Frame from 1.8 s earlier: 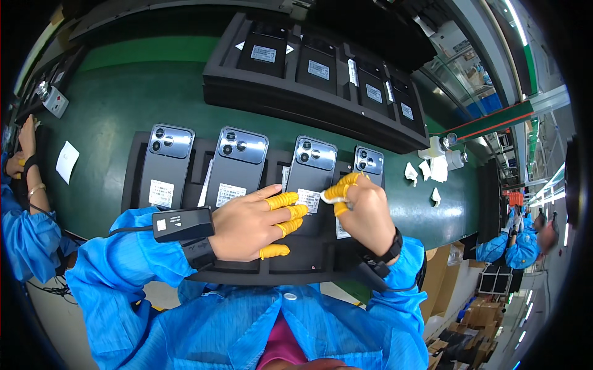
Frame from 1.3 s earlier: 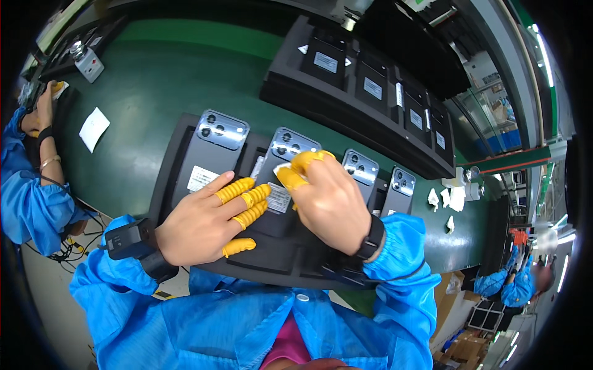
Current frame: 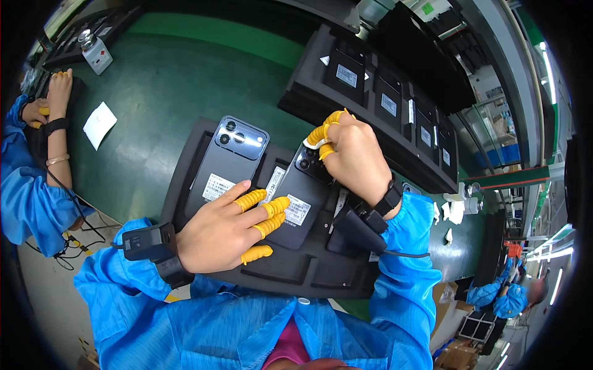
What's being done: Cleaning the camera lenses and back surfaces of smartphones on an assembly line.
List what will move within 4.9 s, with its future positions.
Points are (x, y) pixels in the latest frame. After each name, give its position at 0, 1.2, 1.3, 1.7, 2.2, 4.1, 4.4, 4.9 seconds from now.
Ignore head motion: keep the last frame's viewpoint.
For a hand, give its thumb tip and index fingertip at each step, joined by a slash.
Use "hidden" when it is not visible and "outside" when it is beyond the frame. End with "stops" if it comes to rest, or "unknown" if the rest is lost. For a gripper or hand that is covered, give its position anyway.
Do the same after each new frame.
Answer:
small white cleaning wipe: (312, 144) (228, 160) (237, 160) (269, 161) (232, 121) (285, 160) (269, 164) (326, 184)
left hand: (266, 252)/(282, 218) (224, 243)/(231, 207) (228, 243)/(234, 210) stops
right hand: (329, 144)/(323, 136) (252, 175)/(244, 165) (227, 171)/(227, 162) (279, 177)/(276, 167) (251, 115)/(240, 108) (289, 175)/(290, 169) (281, 176)/(283, 172) (342, 197)/(334, 187)

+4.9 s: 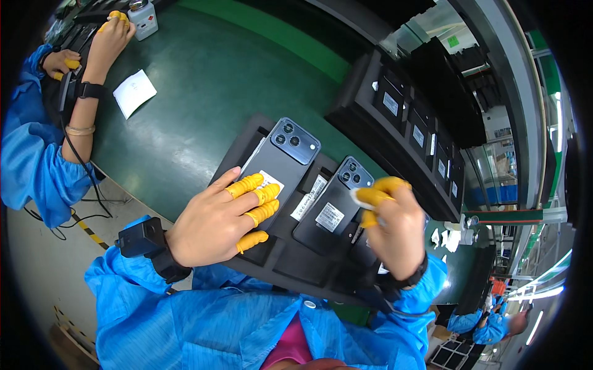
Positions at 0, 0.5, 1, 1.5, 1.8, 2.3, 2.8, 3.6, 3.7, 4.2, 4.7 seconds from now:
small white cleaning wipe: (359, 197) (444, 266) (444, 271) stops
left hand: (258, 240)/(274, 207) (244, 229)/(267, 194) (208, 173)/(208, 139) (191, 163)/(182, 137) (185, 161)/(184, 144) (180, 159)/(177, 148) (178, 164)/(178, 148) (149, 178)/(150, 157) (149, 179)/(152, 154) (164, 181)/(165, 161) (171, 178)/(168, 160)
right hand: (373, 211)/(369, 201) (442, 270)/(446, 267) (440, 273)/(442, 270) (424, 279)/(428, 271) (412, 265)/(418, 257) (415, 264)/(420, 256) (417, 263)/(421, 257) (412, 254)/(416, 249) stops

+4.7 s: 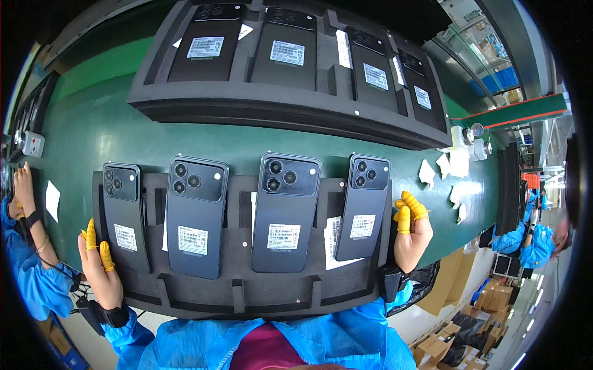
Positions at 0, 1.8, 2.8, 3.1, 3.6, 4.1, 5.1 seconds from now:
left hand: (100, 247)/(92, 234) (100, 254)/(90, 237) (112, 245)/(99, 238) (113, 245)/(100, 238) (116, 242)/(105, 240) (117, 241)/(106, 236) (329, 264)/(353, 233)
right hand: (402, 210)/(405, 200) (406, 209)/(406, 199) (408, 207)/(408, 195) (412, 204)/(411, 193) (415, 203)/(415, 190) (413, 201)/(413, 188) (381, 186)/(374, 145)

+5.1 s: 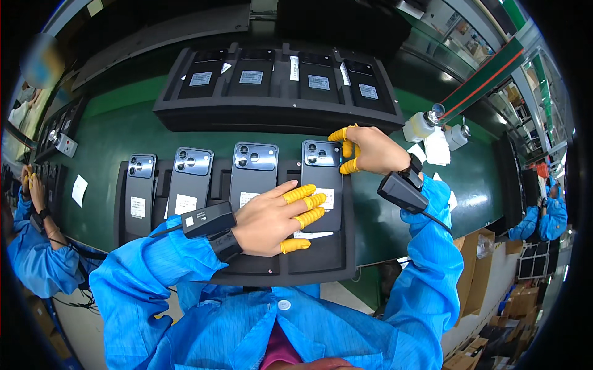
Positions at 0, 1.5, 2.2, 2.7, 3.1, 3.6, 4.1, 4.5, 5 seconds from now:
clear protective film: (322, 154) (322, 154) (322, 154) (321, 162) (318, 152) (310, 134) (275, 247) (265, 249) (272, 258)
left hand: (302, 242)/(320, 211) (300, 254)/(318, 220) (305, 254)/(321, 221) (304, 253)/(321, 222) (307, 252)/(323, 222) (308, 252)/(323, 222) (281, 268)/(271, 232) (243, 255)/(246, 254) (259, 268)/(261, 265)
right hand: (346, 173)/(336, 140) (341, 160)/(334, 142) (355, 174)/(351, 166) (347, 170)/(342, 166) (333, 145)/(327, 137) (327, 122)/(323, 112) (297, 240)/(297, 234) (286, 238)/(281, 217) (292, 173)/(279, 142)

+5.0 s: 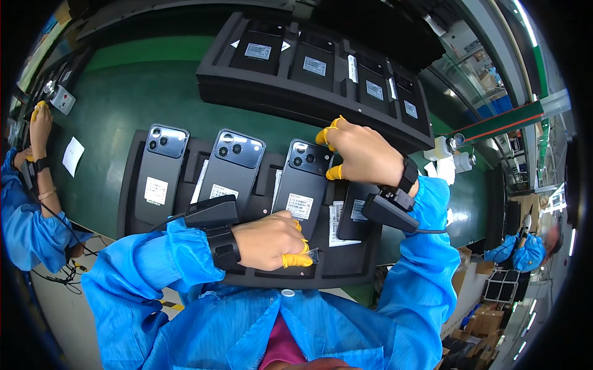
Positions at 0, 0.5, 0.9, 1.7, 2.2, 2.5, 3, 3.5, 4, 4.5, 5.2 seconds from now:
clear protective film: (312, 255) (315, 257) (316, 257) (317, 257) (318, 252) (308, 263) (266, 261) (242, 236) (244, 237) (244, 236) (251, 235)
clear protective film: (309, 158) (309, 158) (310, 158) (298, 141) (312, 127) (333, 236) (262, 263) hidden hidden hidden hidden
clear protective film: (239, 149) (239, 149) (239, 149) (239, 149) (239, 149) (239, 149) (239, 149) (239, 149) (239, 149) (240, 148) (217, 107)
left hand: (289, 263)/(291, 260) (292, 260)/(299, 260) (291, 263)/(302, 260) (301, 264)/(299, 259) (302, 260)/(299, 256) (298, 276)/(278, 252) (259, 271)/(263, 263) (231, 244)/(230, 241) (234, 247)/(233, 244) (233, 244)/(233, 242) (239, 244)/(236, 240)
right hand: (333, 171)/(325, 138) (345, 163)/(342, 152) (338, 178)/(338, 173) (314, 128)/(314, 123) (329, 109)/(335, 98) (347, 217)/(351, 212) (279, 255)/(269, 241) (274, 167)/(272, 134) (275, 149)/(269, 138) (273, 165)/(267, 158) (249, 94)/(242, 80)

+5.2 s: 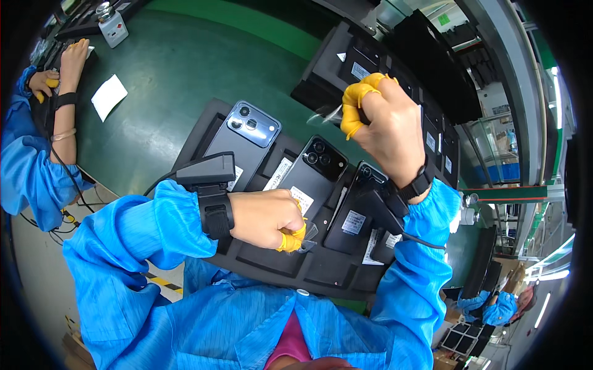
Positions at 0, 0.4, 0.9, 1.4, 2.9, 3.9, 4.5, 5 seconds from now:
clear protective film: (309, 240) (297, 267) (277, 248) (242, 228) (246, 226) (324, 268) (341, 288) (346, 284)
clear protective film: (327, 115) (328, 242) (279, 248) hidden hidden hidden hidden hidden
clear protective film: (253, 124) (253, 124) (253, 124) (253, 124) (305, 190) hidden hidden hidden
left hand: (292, 246)/(287, 241) (282, 269)/(272, 247) (257, 258)/(253, 252) (225, 235)/(217, 226) (229, 234)/(222, 228) (320, 270)/(311, 278) (341, 297)/(338, 294) (342, 284)/(332, 286)
right hand: (353, 113)/(356, 99) (344, 239)/(356, 238) (303, 249)/(300, 226) (278, 146)/(289, 122) (322, 176)/(322, 170) (346, 289)/(363, 262) (348, 296)/(354, 288) (351, 297)/(360, 276)

